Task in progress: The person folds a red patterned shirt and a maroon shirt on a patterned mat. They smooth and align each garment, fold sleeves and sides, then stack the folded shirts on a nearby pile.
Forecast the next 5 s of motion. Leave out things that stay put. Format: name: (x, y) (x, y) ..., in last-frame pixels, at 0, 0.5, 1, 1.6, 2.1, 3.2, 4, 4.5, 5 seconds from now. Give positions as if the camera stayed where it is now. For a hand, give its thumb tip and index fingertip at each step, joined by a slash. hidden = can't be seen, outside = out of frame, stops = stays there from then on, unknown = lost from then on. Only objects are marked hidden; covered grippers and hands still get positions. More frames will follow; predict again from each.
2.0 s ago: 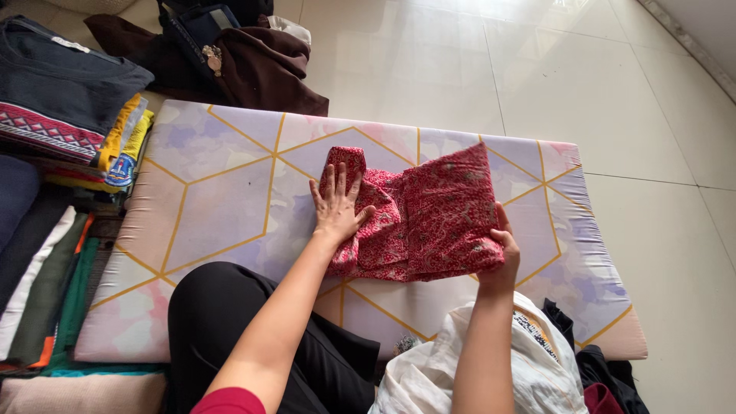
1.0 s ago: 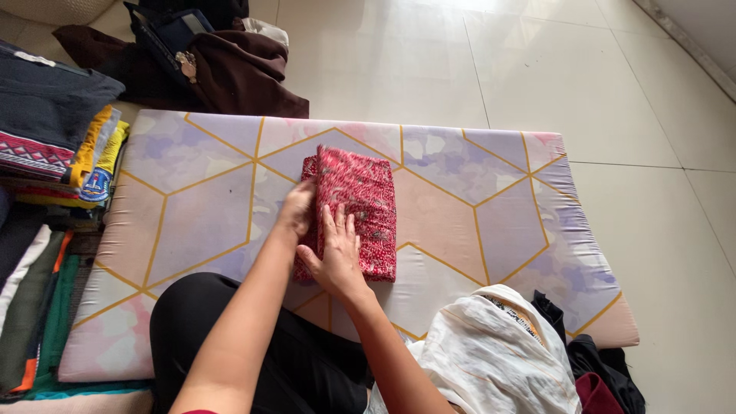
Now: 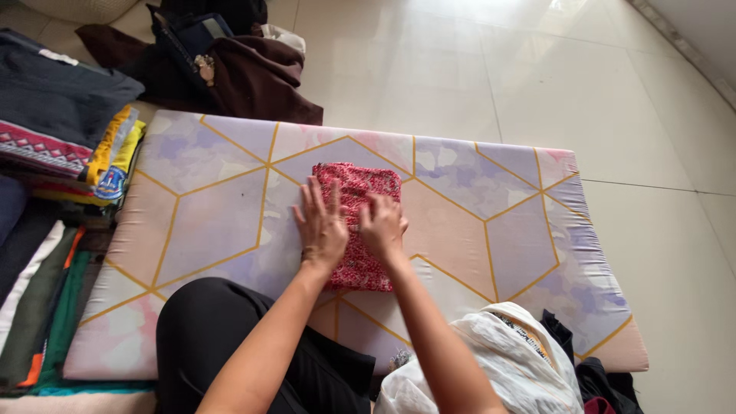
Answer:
red patterned shirt: (357, 224) (359, 219) (362, 225) (304, 307) outside outside stops
left hand: (345, 208)/(331, 181) (345, 211)/(320, 187) (340, 221)/(308, 206) (264, 275)/(258, 254) outside (110, 396)/(58, 380) outside outside outside
right hand: (362, 208)/(372, 196) (373, 182)/(390, 167) (389, 252)/(408, 231) (369, 294)/(355, 276) outside outside outside outside outside

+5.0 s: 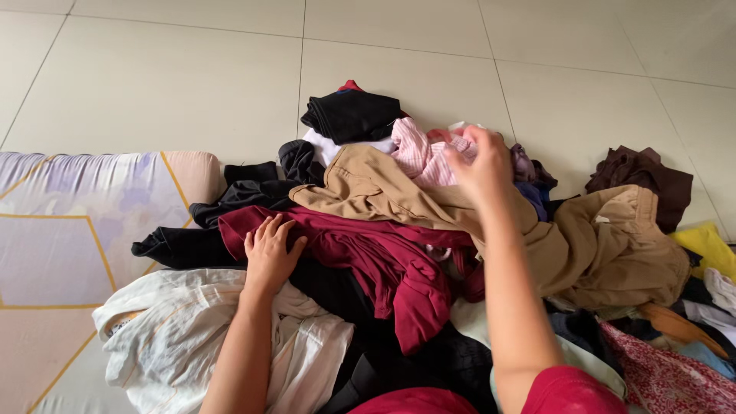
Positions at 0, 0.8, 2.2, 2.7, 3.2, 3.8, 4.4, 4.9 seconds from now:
maroon shirt: (374, 255) (374, 255) outside outside outside outside outside outside
tan trousers: (535, 241) (551, 254) (371, 303) hidden hidden hidden hidden hidden
pink striped garment: (428, 155) (398, 183) (272, 221) stops
left hand: (303, 240)/(290, 221) (388, 231)/(377, 221) outside outside outside outside outside outside
right hand: (440, 161)/(457, 145) (476, 179)/(479, 177) outside outside outside/(68, 398) outside outside (34, 375)/(32, 379)

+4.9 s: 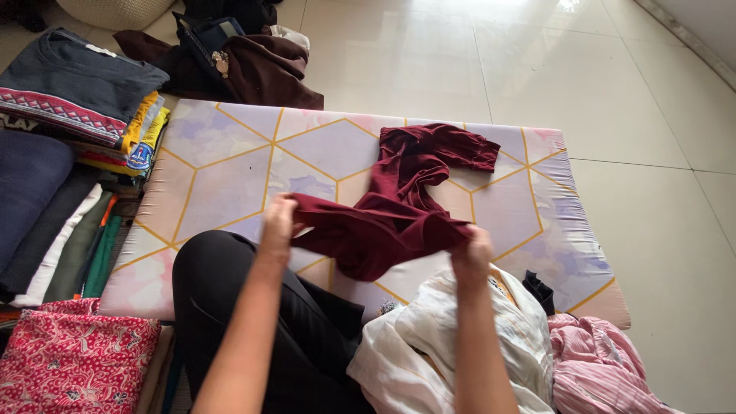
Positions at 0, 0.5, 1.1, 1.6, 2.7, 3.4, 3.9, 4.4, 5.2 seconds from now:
maroon shirt: (391, 213) (389, 229) (387, 228) (399, 237) (384, 220) (360, 225) (352, 233) (363, 234) (387, 235)
left hand: (290, 205)/(295, 199) (368, 247)/(364, 246) (384, 231)/(355, 197) (354, 203)/(367, 204) (363, 224)/(359, 217) (295, 165)/(287, 161) (368, 240)/(360, 218) (362, 212)/(349, 207) (374, 197)/(383, 203)
right hand: (472, 226)/(468, 224) (441, 234)/(441, 232) (417, 199)/(413, 203) (523, 177)/(529, 167) (410, 239)/(414, 226) (569, 216)/(555, 217) (387, 227)/(383, 230) (411, 227)/(395, 220) (458, 220)/(464, 214)

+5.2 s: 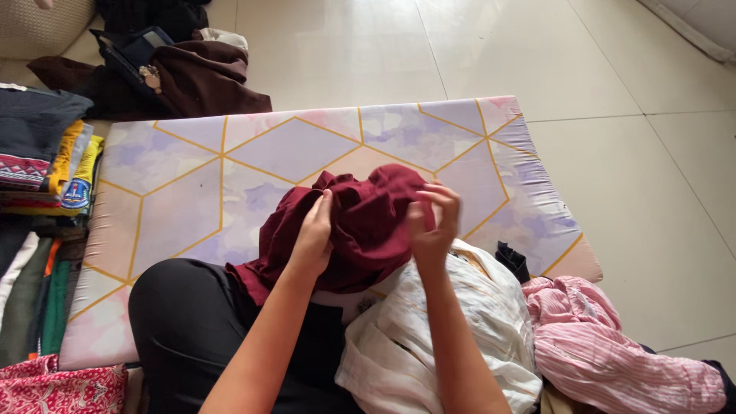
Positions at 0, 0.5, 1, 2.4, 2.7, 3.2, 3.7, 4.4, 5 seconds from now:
maroon shirt: (347, 230) (347, 230) (351, 231) (324, 235) (318, 236) (338, 239) (332, 235) (318, 233) (322, 232)
left hand: (328, 193)/(340, 197) (347, 203)/(350, 214) (290, 202)/(284, 205) (362, 208)/(368, 208) (372, 214)/(375, 213) (366, 235)/(355, 201) (355, 225)/(352, 217) (384, 204)/(376, 198) (373, 184)/(379, 193)
right hand: (415, 204)/(420, 197) (363, 248)/(369, 245) (476, 202)/(474, 199) (386, 206)/(391, 220) (383, 219)/(383, 214) (401, 228)/(395, 219) (393, 226)/(387, 214) (404, 203)/(407, 202) (420, 201)/(423, 195)

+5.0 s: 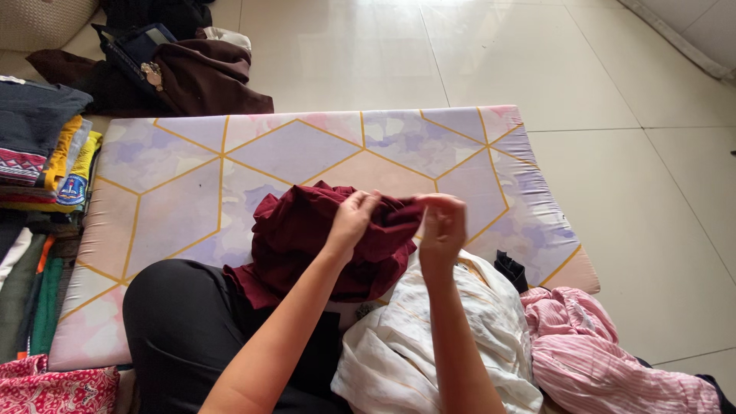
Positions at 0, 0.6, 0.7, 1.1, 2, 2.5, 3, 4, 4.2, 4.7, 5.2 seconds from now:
maroon shirt: (324, 239) (327, 238) (333, 240) (324, 230) (359, 244) (351, 243) (352, 240) (359, 248) (355, 245) (366, 233) (319, 226)
left hand: (375, 191)/(382, 201) (390, 234)/(378, 203) (369, 229)/(362, 208) (280, 156)/(267, 144) (342, 210)/(347, 206) (309, 190)/(317, 180) (370, 242)/(365, 229) (377, 217)/(373, 211) (405, 232)/(392, 208) (314, 215)/(292, 198) (386, 229)/(374, 212)
right hand: (423, 211)/(426, 204) (424, 216)/(403, 211) (432, 219)/(414, 210) (486, 209)/(496, 205) (461, 195)/(454, 190) (363, 244)/(379, 225) (412, 210)/(411, 210) (372, 239)/(367, 232) (384, 238)/(374, 232) (455, 211)/(448, 200) (415, 217)/(407, 193)

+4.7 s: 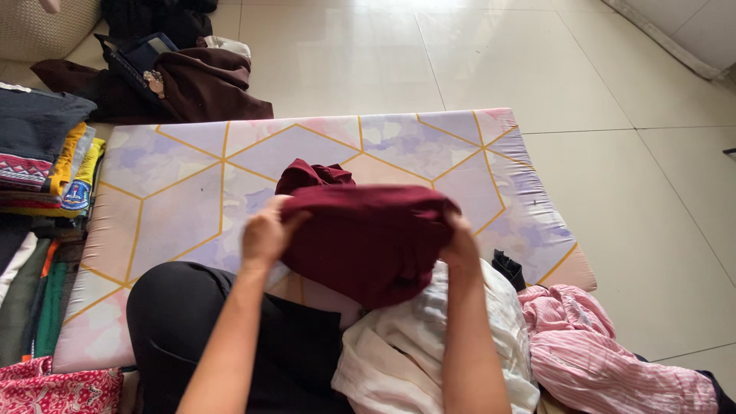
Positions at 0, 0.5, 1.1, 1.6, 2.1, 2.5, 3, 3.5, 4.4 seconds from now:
maroon shirt: (362, 232) (316, 225) (314, 228) stops
left hand: (310, 215)/(289, 199) (382, 226)/(369, 211) (369, 213)/(368, 218) (375, 224)/(368, 220) (361, 206)/(360, 204) (382, 226)/(370, 211) (362, 214)/(371, 222) (369, 227)/(361, 202) (368, 215)/(365, 210)
right hand: (449, 209)/(443, 198) (409, 214)/(402, 191) (406, 209)/(403, 212) (390, 223)/(388, 216) (374, 229)/(391, 214) (415, 213)/(412, 208) (401, 216)/(411, 209) (393, 215)/(387, 223) (394, 220)/(388, 224)

